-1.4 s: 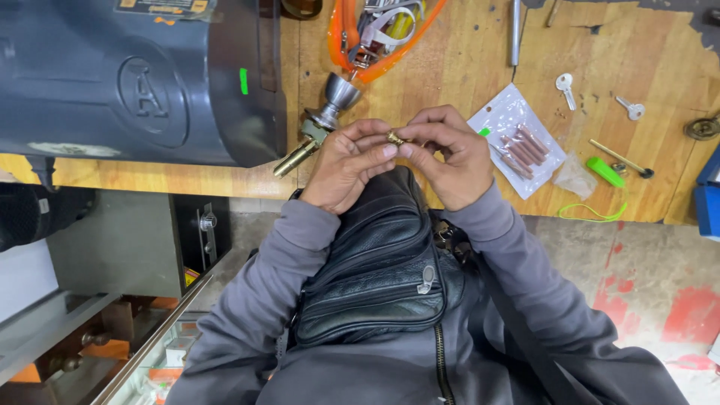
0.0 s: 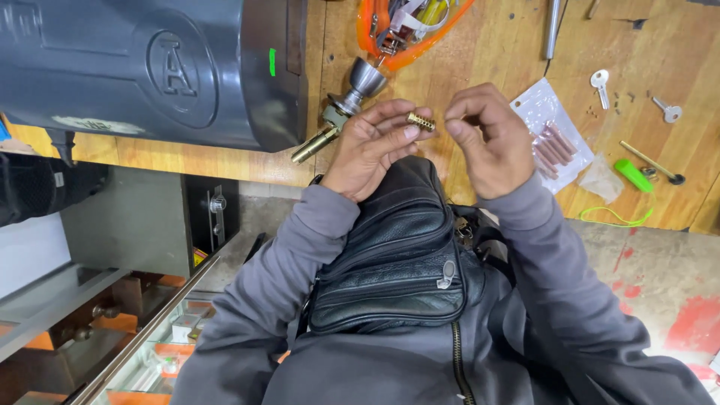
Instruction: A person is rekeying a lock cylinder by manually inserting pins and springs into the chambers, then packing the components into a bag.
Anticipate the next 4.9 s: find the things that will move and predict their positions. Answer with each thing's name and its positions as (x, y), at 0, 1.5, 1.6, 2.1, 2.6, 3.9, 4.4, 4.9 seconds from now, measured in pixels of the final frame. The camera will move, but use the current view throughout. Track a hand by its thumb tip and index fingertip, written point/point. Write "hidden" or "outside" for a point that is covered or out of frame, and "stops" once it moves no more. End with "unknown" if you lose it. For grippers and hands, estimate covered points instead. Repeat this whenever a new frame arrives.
brass lock cylinder plug: (421, 121) (418, 120) (417, 120) (418, 119) (417, 122) (672, 172) hidden hidden
left hand: (416, 131)/(415, 104) (411, 132)/(409, 110) (412, 133)/(409, 111) (414, 129)/(411, 104) (420, 131)/(415, 105) (636, 162)/(648, 158) (674, 47)/(673, 53) (713, 95)/outside
right hand: (450, 115)/(449, 114) (467, 76)/(468, 81) (466, 76)/(468, 82) (439, 120)/(437, 115) (431, 123)/(429, 119) (621, 186)/(636, 176) (612, 267)/(611, 263) (597, 249)/(598, 245)

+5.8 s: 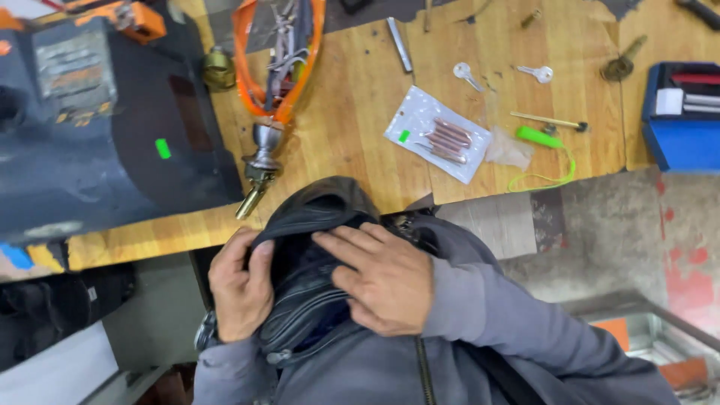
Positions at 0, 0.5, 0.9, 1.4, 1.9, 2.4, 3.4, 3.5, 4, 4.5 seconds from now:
black leather bag: (313, 268) (332, 215) (330, 215) (332, 209) (331, 252) (338, 241) (344, 253) (347, 252) (367, 259) (347, 260)
left hand: (266, 238)/(271, 238) (282, 265)/(270, 240) (249, 272)/(253, 265) (263, 267)/(263, 269) (258, 325)/(259, 322) (264, 281)/(246, 241) (263, 224)/(271, 181) (275, 222)/(284, 178) (347, 233)/(359, 215) (306, 193)/(315, 182)
right hand: (352, 308)/(344, 277) (312, 269)/(315, 259) (316, 242)/(313, 229) (336, 256)/(333, 223) (339, 284)/(339, 276) (342, 233)/(367, 226) (301, 210)/(309, 196) (305, 210)/(312, 194) (348, 236)/(335, 216) (330, 251)/(343, 221)

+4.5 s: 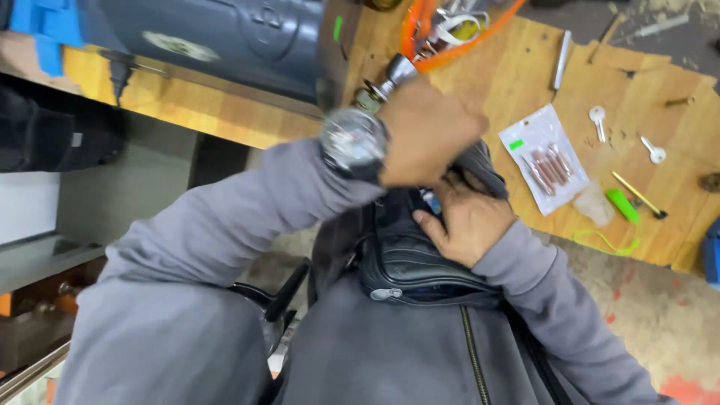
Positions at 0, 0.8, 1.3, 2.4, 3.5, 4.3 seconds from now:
black leather bag: (428, 231) (429, 233) (433, 231) (464, 225) (451, 222) (426, 235)
stack of blue plastic cards: (431, 201) (452, 214) (467, 232) (563, 134) (463, 92) hidden
folded white paper: hidden hidden (450, 212) (435, 226) (444, 178) (503, 134)
left hand: (447, 149)/(461, 143) (440, 162)/(457, 144) (441, 179)/(454, 164) (449, 188)/(465, 143) (448, 194)/(462, 156) (447, 132)/(497, 122)
right hand: (420, 215)/(438, 193) (441, 255)/(455, 181) (461, 240)/(454, 201) (562, 119)/(528, 100) (473, 81)/(471, 63) (414, 237)/(432, 186)

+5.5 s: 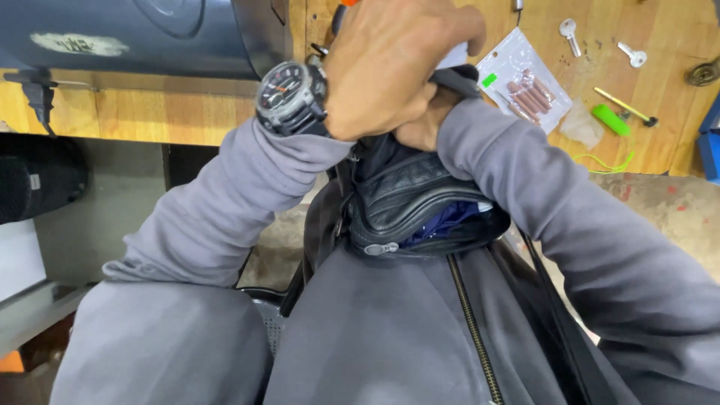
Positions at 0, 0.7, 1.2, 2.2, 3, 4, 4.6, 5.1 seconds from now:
black leather bag: (422, 174) (412, 195) (419, 202) (417, 201) (416, 200) (420, 201) (409, 182) (403, 170)
folded white paper: (453, 55) (454, 78) (486, 70) (488, 81) (479, 71) (455, 111) (428, 69) (405, 69)
left hand: (413, 71)/(465, 42) (413, 89)/(467, 57) (447, 83)/(460, 63) (432, 82)/(431, 95) (446, 98)/(428, 91) (418, 123)/(456, 90) (397, 108)/(452, 59) (399, 102)/(437, 60)
right hand: (412, 147)/(423, 148) (403, 184)/(392, 152) (415, 199)/(403, 163) (422, 215)/(414, 167) (422, 214)/(408, 170) (410, 157)/(424, 160) (406, 140)/(398, 118) (387, 123)/(385, 100)

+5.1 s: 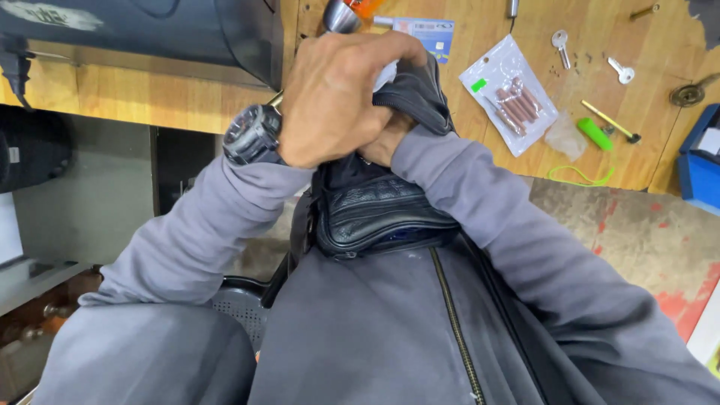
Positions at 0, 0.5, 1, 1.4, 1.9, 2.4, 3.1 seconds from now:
black leather bag: (382, 174) (377, 171) (373, 173) (377, 182) (382, 197) (383, 191) (385, 178)
folded white paper: (385, 75) (346, 52) (371, 29) (417, 67) (426, 81) (435, 94) (429, 61)
left hand: (379, 107)/(417, 69) (334, 79)/(367, 43) (355, 56)/(384, 17) (373, 93)/(413, 61) (416, 115)/(426, 106) (396, 111)/(427, 93) (331, 108)/(352, 89)
right hand: (372, 125)/(373, 101) (359, 144)/(361, 122) (383, 173)/(372, 134) (389, 186)/(381, 133) (398, 189)/(398, 153) (419, 155)/(397, 147) (406, 139)/(391, 132)

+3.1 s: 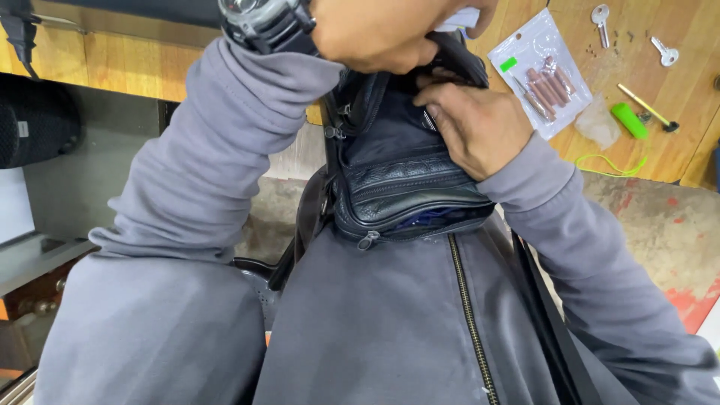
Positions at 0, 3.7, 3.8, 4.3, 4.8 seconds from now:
black leather bag: (405, 149) (424, 138) (419, 140) (412, 133) (407, 138)
folded white paper: (459, 19) (467, 5) (453, 15) outside outside
small thin metal tool: (430, 119) (425, 99) (423, 93) hidden hidden
left hand: (349, 71)/(372, 52) (408, 75)/(447, 18) (419, 83)/(456, 25) (386, 30)/outside (396, 38)/outside
right hand: (432, 104)/(416, 97) (445, 81)/(425, 96) (454, 95)/(413, 90) (413, 90)/(434, 124) (391, 84)/(399, 87)

